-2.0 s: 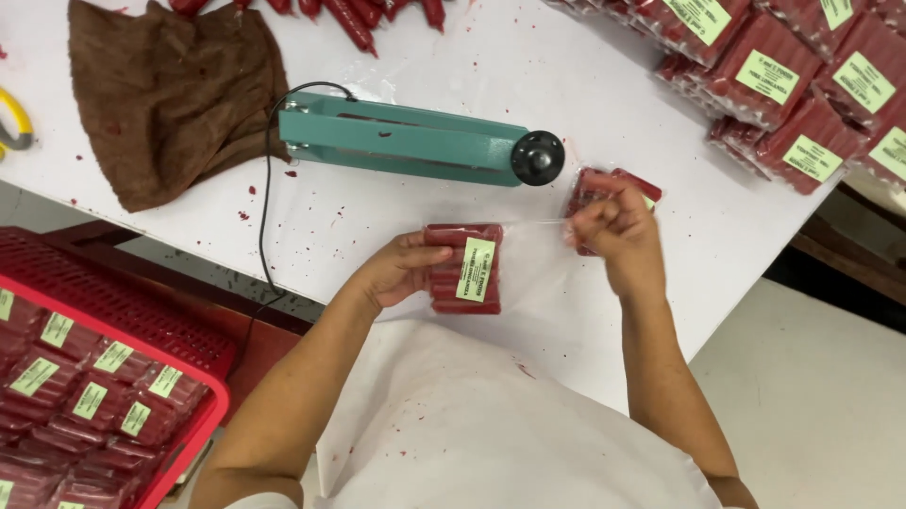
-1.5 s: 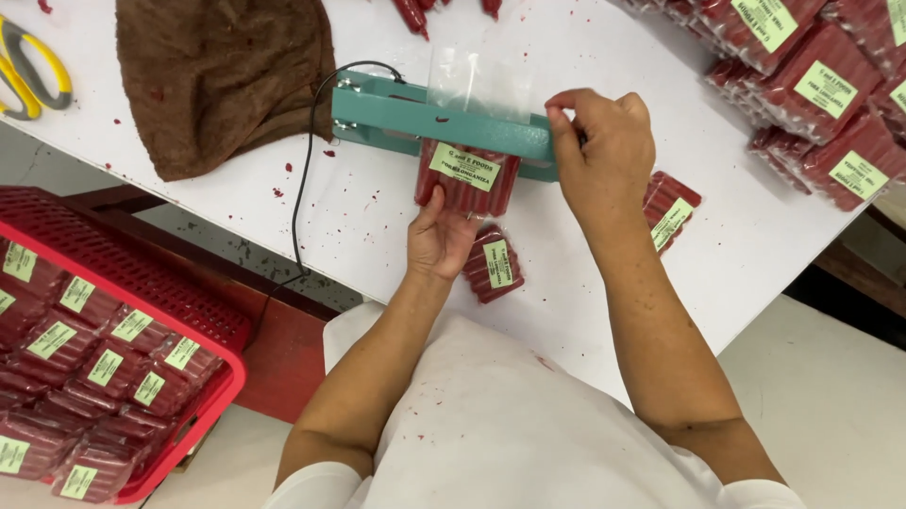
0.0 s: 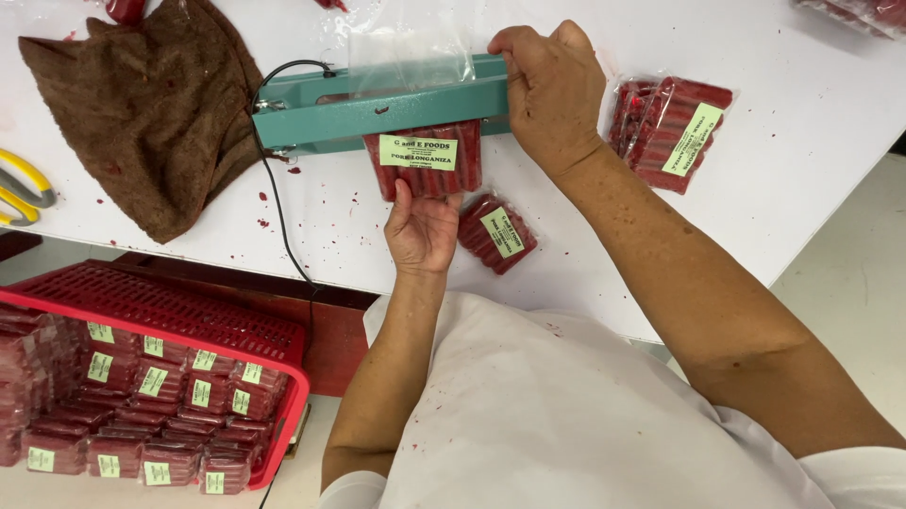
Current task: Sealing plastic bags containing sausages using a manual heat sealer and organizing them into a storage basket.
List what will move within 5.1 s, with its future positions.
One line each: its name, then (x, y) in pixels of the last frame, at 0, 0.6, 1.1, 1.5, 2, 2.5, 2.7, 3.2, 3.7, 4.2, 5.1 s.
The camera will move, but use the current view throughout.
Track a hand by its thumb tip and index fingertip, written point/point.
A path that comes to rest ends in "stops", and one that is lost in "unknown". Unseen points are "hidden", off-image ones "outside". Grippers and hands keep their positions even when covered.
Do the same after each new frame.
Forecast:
labeled sausage pack: (425, 158) (426, 157) (425, 149) (455, 252) (494, 244) (497, 235) stops
labeled sausage pack: (682, 133) (682, 133) (682, 133) (682, 133) (682, 133) (680, 132) (628, 184) (501, 277) (454, 193) (425, 167) (424, 159)
left hand: (400, 181)/(411, 155) (407, 184)/(409, 156) (409, 177)/(409, 145) (441, 268)/(437, 229) (490, 253)/(477, 243) (503, 273)/(486, 289) (554, 234)/(529, 182) (486, 217)/(511, 207) (427, 195)/(443, 146) (400, 182)/(411, 151) (399, 182)/(404, 148)
right hand: (521, 51)/(497, 53) (519, 50)/(499, 54) (513, 54)/(500, 48) (463, 259)/(461, 209) (506, 249)/(509, 207) (664, 135)/(747, 99) (620, 185)/(662, 151) (557, 239)/(575, 218) (508, 108)/(515, 74) (527, 55)/(504, 47) (530, 46)/(503, 36)

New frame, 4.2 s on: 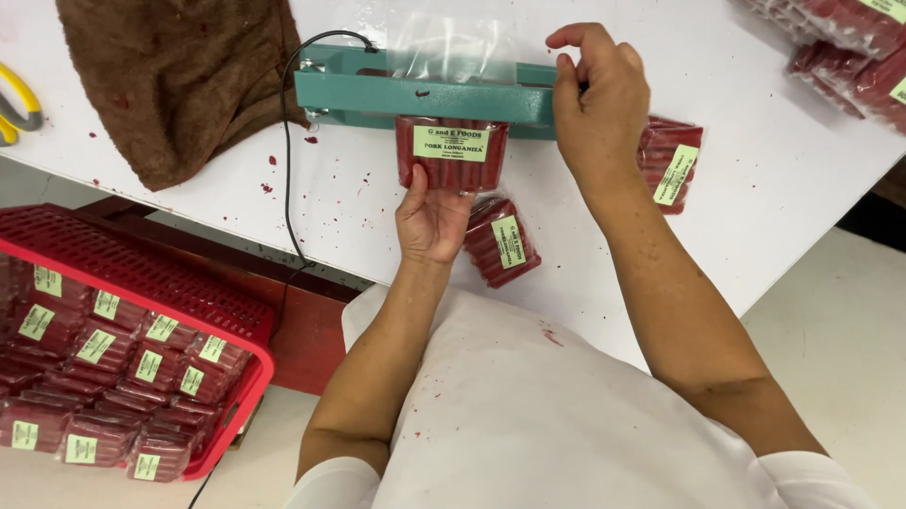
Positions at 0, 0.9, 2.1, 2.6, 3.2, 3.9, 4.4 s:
labeled sausage pack: (452, 153) (445, 150) (443, 145) (469, 272) (504, 245) (511, 246) (511, 246)
labeled sausage pack: (668, 167) (668, 167) (668, 167) (668, 167) (668, 166) (547, 280) (478, 220)
left hand: (419, 166)/(432, 140) (418, 166)/(425, 136) (423, 165)/(427, 136) (444, 272)/(443, 236) (484, 261)/(469, 269) (533, 218)/(569, 255) (469, 202)/(472, 180)
right hand: (571, 63)/(551, 50) (570, 56)/(549, 42) (567, 59)/(550, 40) (483, 261)/(481, 215) (648, 186)/(716, 163) (566, 246)/(582, 220) (653, 110)/(675, 84)

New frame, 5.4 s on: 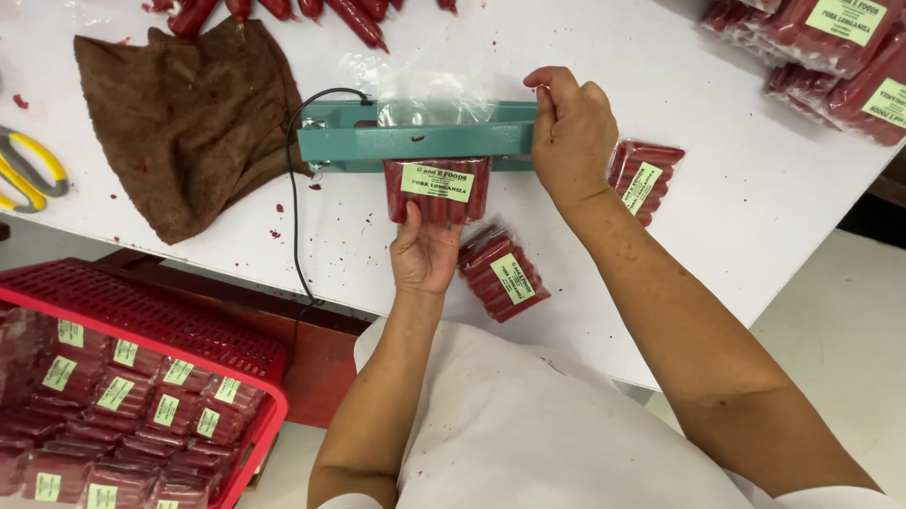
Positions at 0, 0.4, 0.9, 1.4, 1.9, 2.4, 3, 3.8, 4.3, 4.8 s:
teal heat sealer: (432, 141) (430, 141) (431, 139) (431, 138) (432, 162) (447, 149) stops
labeled sausage pack: (437, 188) (435, 189) (436, 188) (436, 186) (448, 256) (490, 302) (502, 286) stops
labeled sausage pack: (643, 181) (643, 181) (643, 181) (643, 181) (643, 181) (643, 181) (638, 186) (504, 296) (479, 296) (498, 305)
left hand: (412, 204)/(417, 175) (411, 203)/(416, 175) (412, 204)/(417, 176) (410, 206)/(417, 174) (426, 279)/(428, 232) (488, 318)/(478, 298) (476, 293)/(455, 315) (488, 249)/(509, 246) (462, 272)/(471, 255) (492, 298)/(497, 271)
right hand: (549, 92)/(530, 85) (546, 92)/(530, 89) (547, 90)/(529, 89) (548, 91)/(530, 89) (533, 204)/(524, 142) (501, 311)/(502, 268) (621, 175)/(647, 172) (586, 292)/(603, 260) (553, 266)/(560, 214) (560, 277)/(556, 232)

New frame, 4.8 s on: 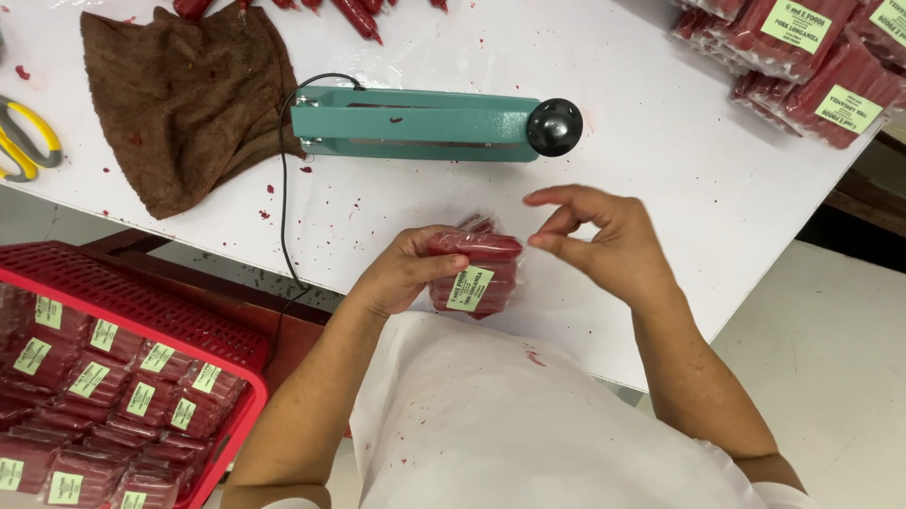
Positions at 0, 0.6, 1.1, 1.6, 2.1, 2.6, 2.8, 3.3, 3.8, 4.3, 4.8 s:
labeled sausage pack: (474, 271) (466, 260) (469, 261) (460, 226) (419, 170) stops
left hand: (470, 267)/(476, 244) (441, 242)/(452, 223) (444, 242)/(452, 223) (444, 205)/(451, 192) (393, 185)/(405, 163) (402, 183)/(413, 168) (401, 182)/(409, 163) stops
right hand: (534, 247)/(531, 203) (609, 246)/(598, 226) (568, 266)/(582, 257) (510, 117)/(519, 83) (520, 75)/(500, 79) (531, 73)/(517, 76) stops

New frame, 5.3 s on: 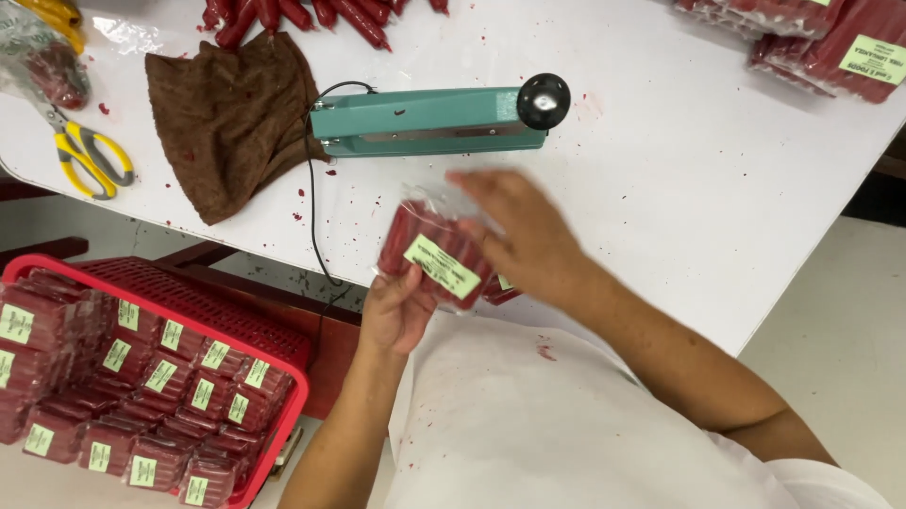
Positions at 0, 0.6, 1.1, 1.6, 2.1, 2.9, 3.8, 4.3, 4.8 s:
labeled sausage pack: (437, 254) (500, 264) (493, 264) (277, 321) (118, 410) (86, 383) hidden hidden hidden
left hand: (419, 265)/(415, 232) (499, 268)/(484, 265) (489, 261)/(478, 228) (271, 336)/(271, 283) (126, 413)/(140, 389) (62, 396)/(124, 374) (595, 269)/(606, 240) outside outside
right hand: (458, 225)/(454, 175) (542, 260)/(549, 230) (505, 219)/(498, 215) (243, 321)/(260, 264) (95, 441)/(66, 394) (250, 339)/(259, 325) (698, 240)/(694, 221) (652, 111)/(640, 96) outside

